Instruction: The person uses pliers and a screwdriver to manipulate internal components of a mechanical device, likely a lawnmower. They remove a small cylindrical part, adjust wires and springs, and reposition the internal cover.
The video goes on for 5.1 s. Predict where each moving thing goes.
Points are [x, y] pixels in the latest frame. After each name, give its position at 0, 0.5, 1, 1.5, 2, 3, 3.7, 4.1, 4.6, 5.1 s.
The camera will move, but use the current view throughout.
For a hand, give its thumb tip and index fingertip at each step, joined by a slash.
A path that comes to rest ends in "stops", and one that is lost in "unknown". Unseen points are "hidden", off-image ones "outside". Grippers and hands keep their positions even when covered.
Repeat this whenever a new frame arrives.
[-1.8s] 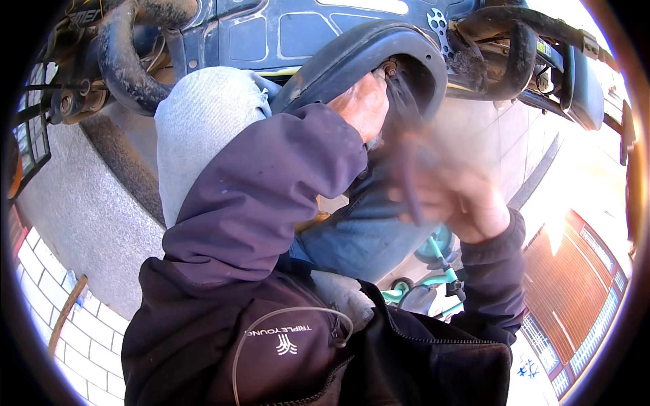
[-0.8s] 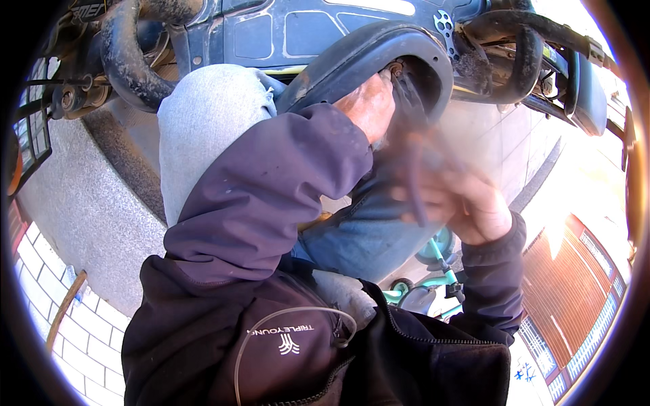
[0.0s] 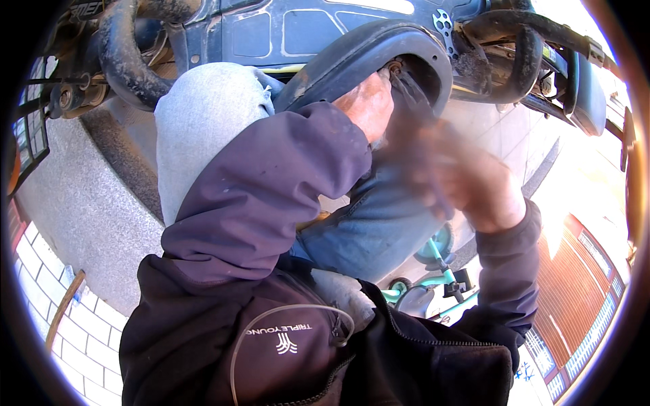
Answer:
purple and orange long-nose pliers: [427, 134] [440, 123] [438, 137] [448, 139] [443, 137] [437, 136] [430, 133] [456, 133] [438, 134] [415, 137]
left hand: [370, 98]/[371, 78] [363, 104]/[363, 89] [368, 102]/[366, 86] [374, 98]/[376, 76] [381, 92]/[392, 66] [377, 97]/[384, 75] [373, 95]/[380, 74] [373, 94]/[384, 69] [376, 90]/[384, 70] [396, 78]/[377, 72]
right hand: [469, 141]/[429, 145] [456, 143]/[446, 151] [456, 172]/[447, 175] [468, 190]/[440, 165] [471, 196]/[444, 159] [467, 196]/[440, 162] [444, 169]/[428, 171] [466, 172]/[463, 165] [447, 173]/[451, 165] [405, 176]/[419, 151]

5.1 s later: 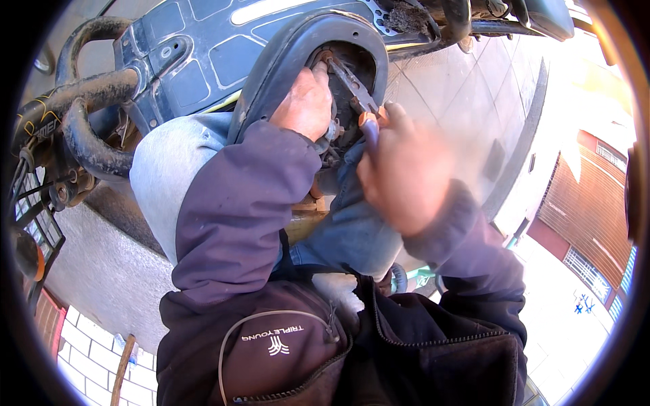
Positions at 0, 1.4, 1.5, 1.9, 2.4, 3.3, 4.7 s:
black sprung bike saddle: [313, 93] [315, 94] [312, 95] [314, 94] [314, 92] [324, 79] [350, 60]
purple and orange long-nose pliers: [370, 114] [356, 118] [352, 117] [353, 117] [351, 116] [450, 146] [448, 62]
left hand: [331, 66]/[317, 66] [322, 72]/[314, 75] [331, 72]/[314, 80] [328, 67]/[316, 78] [323, 66]/[309, 78] [327, 59]/[330, 81] [327, 47]/[331, 66]
right hand: [374, 156]/[381, 126] [352, 157]/[364, 135] [348, 155]/[361, 136] [347, 153]/[359, 137] [343, 150]/[355, 137] [443, 174]/[432, 145] [422, 98]/[431, 64]

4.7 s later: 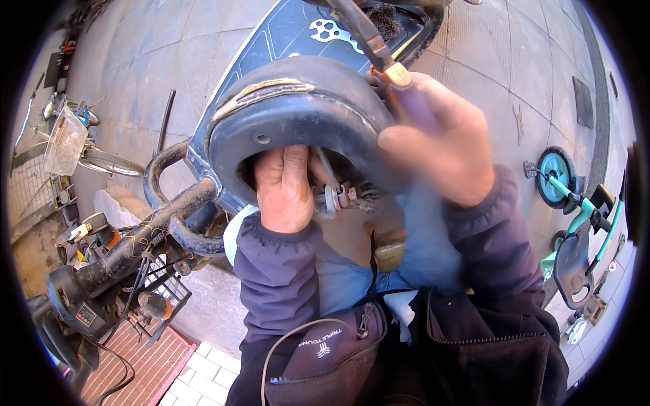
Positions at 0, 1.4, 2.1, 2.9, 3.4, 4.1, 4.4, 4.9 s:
black sprung bike saddle: [310, 137] [300, 138] [297, 127] [304, 137] [307, 139] [315, 144] [318, 141] [327, 148]
purple and orange long-nose pliers: [392, 73] [380, 69] [392, 70] [368, 76] [368, 69] [414, 67] [406, 71] [393, 66]
left hand: [295, 132]/[318, 134] [301, 128]/[323, 144] [263, 115]/[295, 131] [267, 117]/[295, 122] [275, 121]/[299, 130] [252, 120]/[270, 123] [256, 121]/[270, 124] [268, 130]/[283, 125]
right hand: [377, 138]/[384, 84] [366, 126]/[376, 89] [381, 114]/[384, 98] [361, 108]/[387, 104] [362, 99]/[388, 97] [409, 86]/[407, 93] [417, 101]/[400, 97] [413, 90]/[398, 87]

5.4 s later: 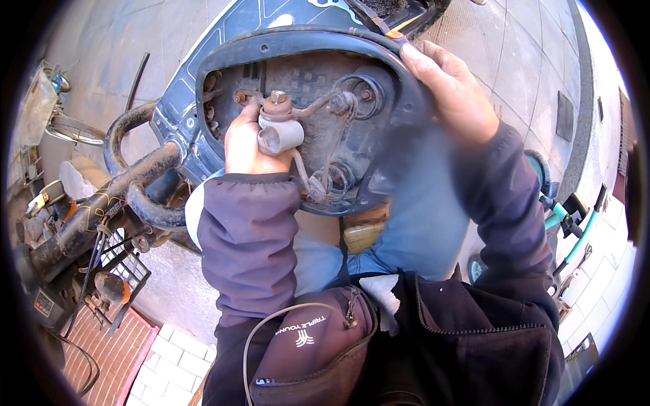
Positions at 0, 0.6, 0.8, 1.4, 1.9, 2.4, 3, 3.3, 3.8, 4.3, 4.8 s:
black sprung bike saddle: [313, 118] [306, 114] [299, 113] [293, 115] [294, 114] [296, 109] [308, 101] [308, 102] [306, 102] [301, 104] [299, 101]
purple and orange long-nose pliers: [394, 37] hidden hidden hidden [372, 36] [379, 39] [399, 40] [398, 39] [398, 38] [385, 35] [388, 37]
left hand: [252, 100]/[267, 94] [254, 94]/[278, 81] [250, 93]/[268, 79] [243, 94]/[261, 81] [235, 95]/[256, 85] [224, 96]/[243, 86] [232, 87]/[242, 80] [233, 86]/[245, 81] [233, 84]/[249, 79] [230, 86]/[251, 76] [242, 84]/[263, 74]
right hand: [409, 46]/[391, 54] [401, 37]/[384, 53] [395, 36]/[380, 54] [386, 35]/[372, 56] [381, 37]/[367, 60] [388, 39]/[368, 57] [409, 39]/[384, 48] [409, 39]/[386, 48] [403, 41]/[379, 51] [395, 39]/[376, 59] [397, 39]/[381, 58]

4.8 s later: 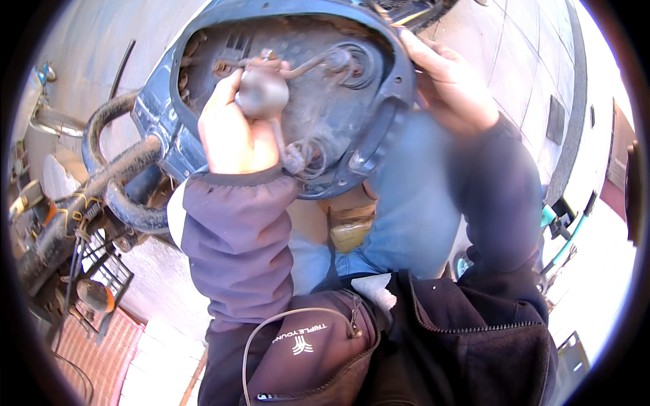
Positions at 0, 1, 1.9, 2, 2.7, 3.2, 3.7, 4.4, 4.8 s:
black sprung bike saddle: [295, 93] [276, 90] [305, 105] [305, 106] [291, 95] [288, 97] stops
purple and orange long-nose pliers: [396, 30] hidden hidden hidden [410, 75] [399, 50] [399, 47] [400, 41] [398, 39]
left hand: [232, 72]/[256, 62] [239, 74]/[265, 53] [238, 55]/[261, 44] [233, 58]/[255, 46] [224, 63]/[246, 50] [222, 75]/[241, 63] [219, 79]/[239, 66] [219, 66]/[250, 58] [223, 71]/[256, 61]
right hand: [407, 33]/[385, 52] [412, 31]/[387, 41] [390, 25]/[375, 41] [387, 23]/[372, 39] [391, 31]/[374, 51] [389, 40]/[373, 58] [393, 41]/[374, 55] [402, 42]/[382, 48] [399, 44]/[383, 48]

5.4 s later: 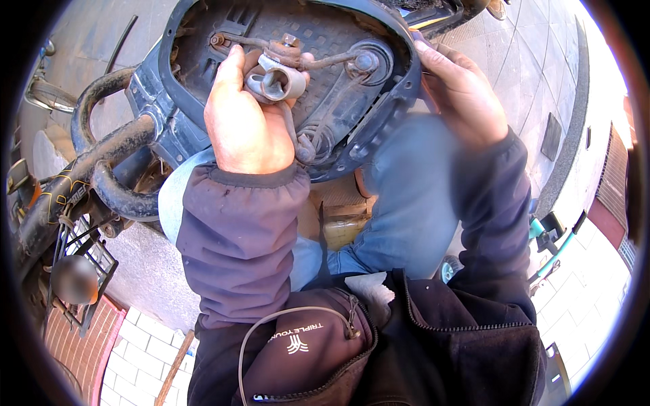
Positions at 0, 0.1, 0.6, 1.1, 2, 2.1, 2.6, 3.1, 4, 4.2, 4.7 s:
black sprung bike saddle: [295, 77] [293, 77] [299, 75] [305, 58] [276, 55] [271, 57] [276, 56] [286, 56] [298, 52] [302, 51] [309, 57]
purple and orange long-nose pliers: [419, 41] [418, 39] [419, 37] [412, 43] [392, 37] [389, 39] [397, 37] [397, 33] hidden hidden [422, 11]
left hand: [226, 52]/[268, 43] [225, 48]/[274, 40] [235, 21]/[280, 15] [321, 41]/[259, 41] [296, 50]/[264, 51] [287, 47]/[260, 56] [300, 58]/[270, 61] [323, 62]/[285, 58] [350, 75]/[305, 51] [357, 81]/[310, 48] [366, 95]/[322, 56]
right hand: [422, 44]/[401, 45] [423, 42]/[402, 44] [412, 43]/[407, 50] [390, 55]/[393, 58] [387, 58]/[387, 67] [388, 59]/[389, 72] [398, 50]/[397, 67] [399, 40]/[394, 61] [406, 41]/[400, 64] [409, 39]/[402, 62] [401, 38]/[415, 39]

